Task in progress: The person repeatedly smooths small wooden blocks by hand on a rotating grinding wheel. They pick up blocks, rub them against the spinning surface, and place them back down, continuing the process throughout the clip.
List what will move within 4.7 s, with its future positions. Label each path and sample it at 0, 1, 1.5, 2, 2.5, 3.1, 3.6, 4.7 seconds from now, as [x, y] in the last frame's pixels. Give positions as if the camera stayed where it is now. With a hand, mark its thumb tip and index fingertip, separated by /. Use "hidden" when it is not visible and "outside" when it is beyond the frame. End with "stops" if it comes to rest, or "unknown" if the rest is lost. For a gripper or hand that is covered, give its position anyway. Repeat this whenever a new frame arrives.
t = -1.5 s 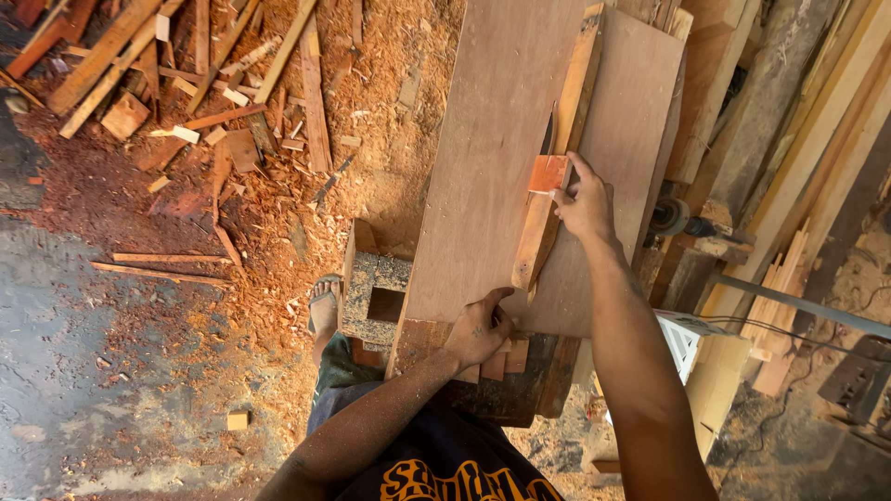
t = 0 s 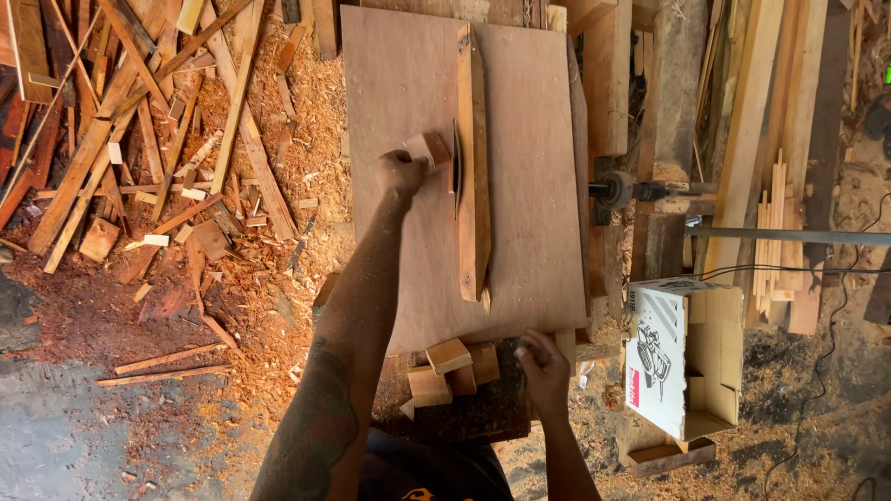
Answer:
reddish wooden block with pale cut faces: [426, 150] [449, 291] [461, 274] [463, 252] [465, 207] [467, 183] [459, 296] [462, 306]
left hand: [423, 162]/[413, 159] [439, 289]/[446, 281] [438, 273]/[423, 251] [469, 313]/[444, 263] [462, 280]/[434, 245] [418, 331]/[417, 308] [445, 311]/[437, 298] [451, 310]/[455, 292]
right hand: [522, 350]/[527, 331] [450, 307]/[468, 275] [462, 295]/[468, 247] [473, 275]/[475, 229] [477, 225]/[481, 181] [478, 201]/[484, 158] [467, 319]/[474, 275] [476, 328]/[483, 279]

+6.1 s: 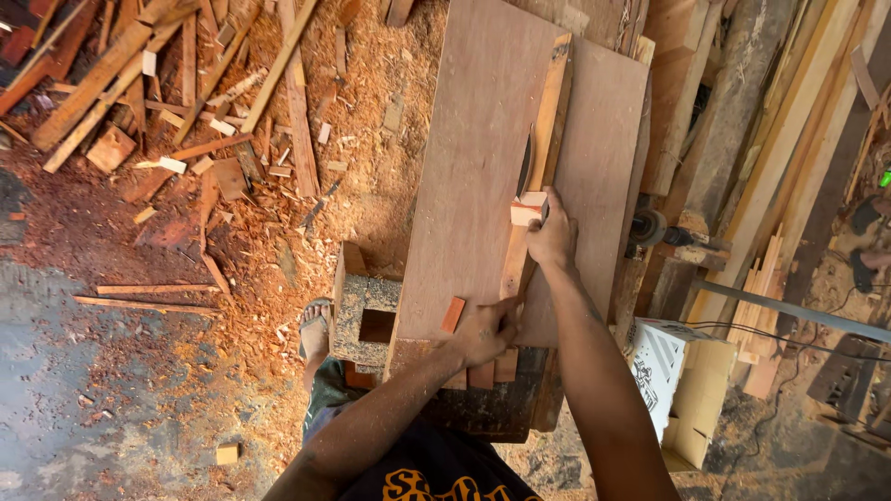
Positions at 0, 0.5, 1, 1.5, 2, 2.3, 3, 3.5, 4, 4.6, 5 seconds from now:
reddish wooden block with pale cut faces: [528, 210] [536, 194] [504, 315] [460, 237] [485, 315] [498, 298] [510, 251] [520, 216] [532, 188] [500, 324] [458, 208]
left hand: [510, 328]/[522, 296] [475, 347]/[484, 329] [493, 312]/[495, 311] [460, 239]/[452, 242] [481, 298]/[482, 293] [485, 298]/[492, 292] [505, 302]/[496, 262] [503, 299]/[504, 267] [476, 342]/[484, 324] [489, 316]/[491, 303] [453, 209]/[446, 205]
right hand: [536, 219]/[551, 183] [542, 208]/[553, 172] [500, 337]/[525, 302] [509, 343]/[515, 321] [497, 325]/[504, 289] [509, 317]/[528, 277] [513, 267]/[533, 231] [525, 229]/[544, 195] [535, 199]/[552, 165] [513, 345]/[521, 304] [517, 353]/[530, 323]

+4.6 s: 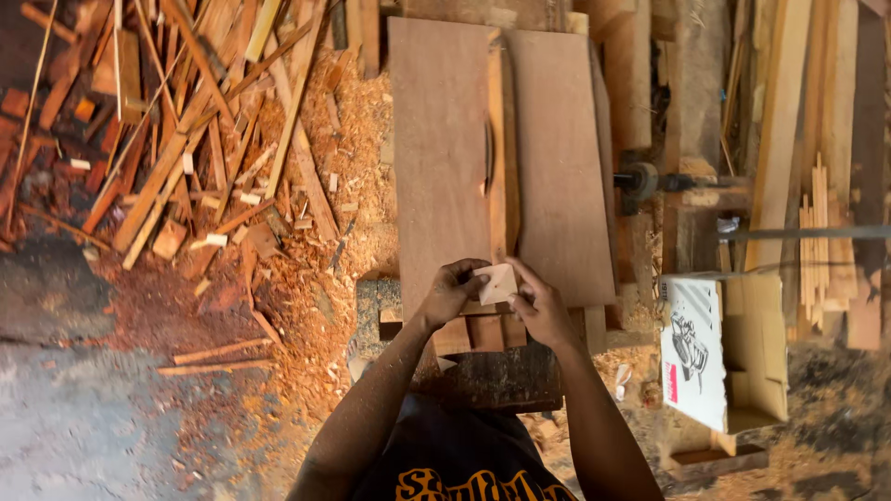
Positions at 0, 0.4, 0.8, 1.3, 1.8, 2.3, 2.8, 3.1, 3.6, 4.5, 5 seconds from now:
reddish wooden block with pale cut faces: [494, 284] [442, 197] [432, 262] [497, 331] [730, 344] hidden hidden hidden hidden hidden hidden
yellowish wooden block: [479, 309] [479, 309] [479, 309] [479, 309] [479, 309] [480, 309] [491, 301] [497, 290] [492, 239] [496, 172] [502, 255]
left hand: [483, 279]/[484, 269] [437, 198]/[432, 197] [428, 250]/[430, 245] [470, 316]/[476, 304] [454, 348]/[455, 300] [464, 303]/[465, 301] [478, 300]/[481, 293] [483, 283]/[487, 275] [496, 298]/[485, 254] [482, 282]/[469, 252] [476, 287]/[468, 273]
right hand: [509, 299]/[508, 259] [518, 310]/[526, 280] [539, 339]/[543, 319] [505, 332]/[511, 310] [699, 373]/[694, 370] [500, 326]/[513, 294] [501, 324]/[513, 294] [509, 307]/[510, 263] [496, 258]/[500, 212] [506, 188]/[511, 149] [509, 272]/[518, 234]

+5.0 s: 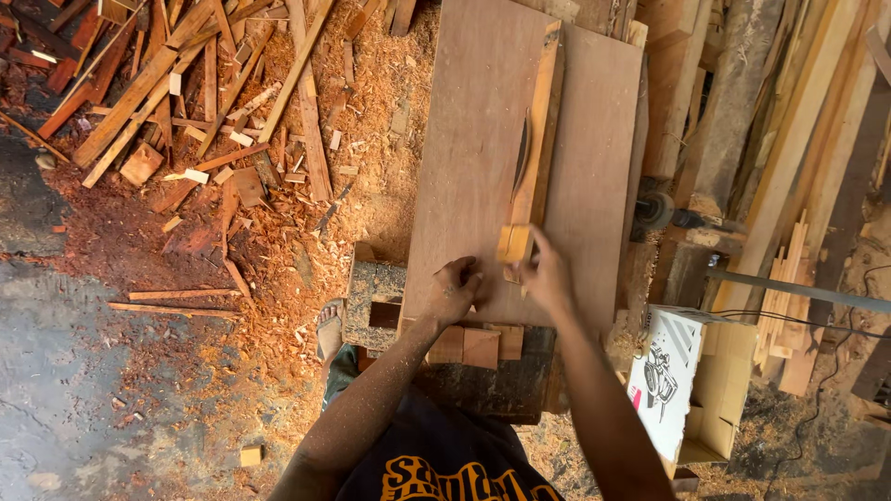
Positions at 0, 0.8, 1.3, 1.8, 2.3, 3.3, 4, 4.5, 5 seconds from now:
yellowish wooden block: [514, 244] [523, 283] [507, 289] [510, 248] [519, 209] [522, 200] [527, 289] [523, 281] [506, 280]
left hand: [481, 272]/[473, 255] [484, 274]/[477, 264] [499, 280]/[507, 279] [500, 274]/[500, 266] [518, 261]/[498, 223] [480, 282]/[478, 267] [460, 259]/[460, 265] [502, 294]/[497, 285] [493, 277]/[496, 265]
right hand: [517, 261]/[533, 224] [518, 308]/[552, 279] [515, 316]/[548, 263] [515, 269]/[528, 228] [528, 227]/[541, 185] [531, 215]/[541, 175] [522, 311]/[554, 283] [514, 307]/[548, 279] [508, 298]/[536, 266]

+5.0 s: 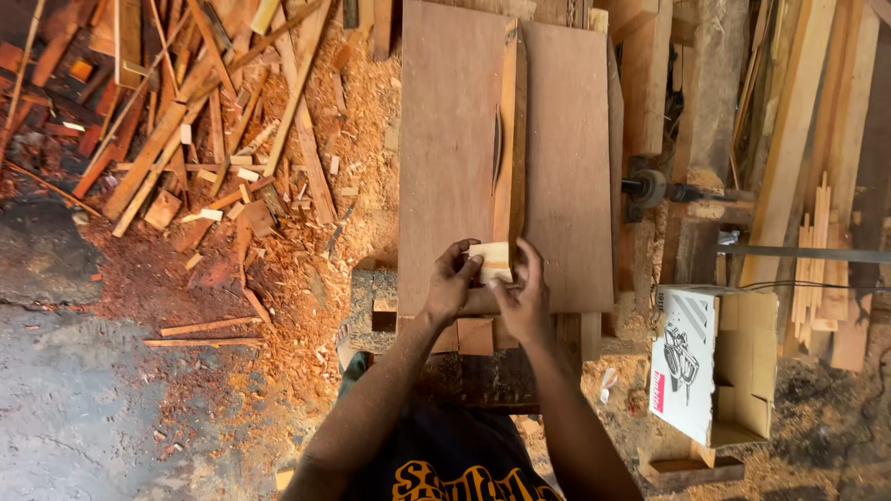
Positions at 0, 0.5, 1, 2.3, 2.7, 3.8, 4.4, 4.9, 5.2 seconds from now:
yellowish wooden block: [490, 262] [496, 235] [496, 193] [474, 222] [460, 148] [476, 257] [484, 212] [494, 175] [495, 157]
left hand: [478, 260]/[481, 250] [479, 240]/[477, 229] [499, 240]/[484, 209] [461, 215]/[463, 211] [450, 148]/[445, 146] [466, 257]/[473, 247] [489, 269]/[483, 225] [494, 253]/[484, 216] [487, 294]/[482, 260]
right hand: [492, 278]/[516, 244] [505, 250]/[513, 211] [503, 208]/[516, 171] [498, 253]/[517, 212] [513, 296]/[517, 278] [489, 274]/[487, 228] [491, 229]/[503, 191] [502, 191]/[512, 151] [500, 172]/[511, 133]

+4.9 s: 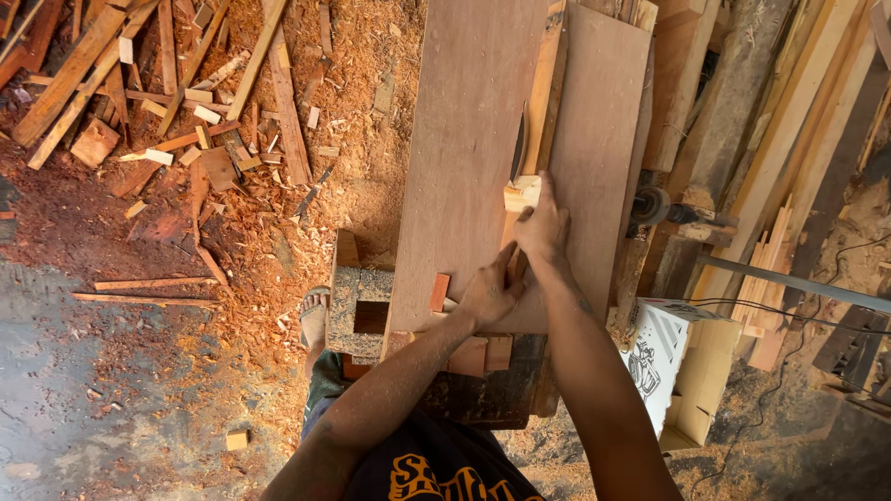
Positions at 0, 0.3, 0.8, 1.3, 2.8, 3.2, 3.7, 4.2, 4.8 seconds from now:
yellowish wooden block: [522, 193] [526, 173] [509, 284] [471, 137] hidden hidden hidden hidden hidden
orange-brown square wooden block: [442, 357] [442, 357] [442, 357] [442, 357] [476, 391] [505, 361] [516, 279] [521, 252] [529, 203]
left hand: [517, 284]/[508, 240] [507, 329]/[502, 289] [489, 271]/[494, 263] [459, 135]/[450, 134] [468, 416]/[477, 365] [485, 352]/[489, 332] [492, 301]/[499, 281] [508, 309]/[502, 263] [495, 288]/[484, 249]
right hand: [529, 212]/[546, 170] [528, 190]/[547, 150] [520, 305]/[532, 261] [527, 340]/[534, 316] [485, 385]/[492, 349] [512, 373]/[527, 331] [521, 296]/[536, 252] [524, 275]/[542, 231] [536, 224]/[550, 180]

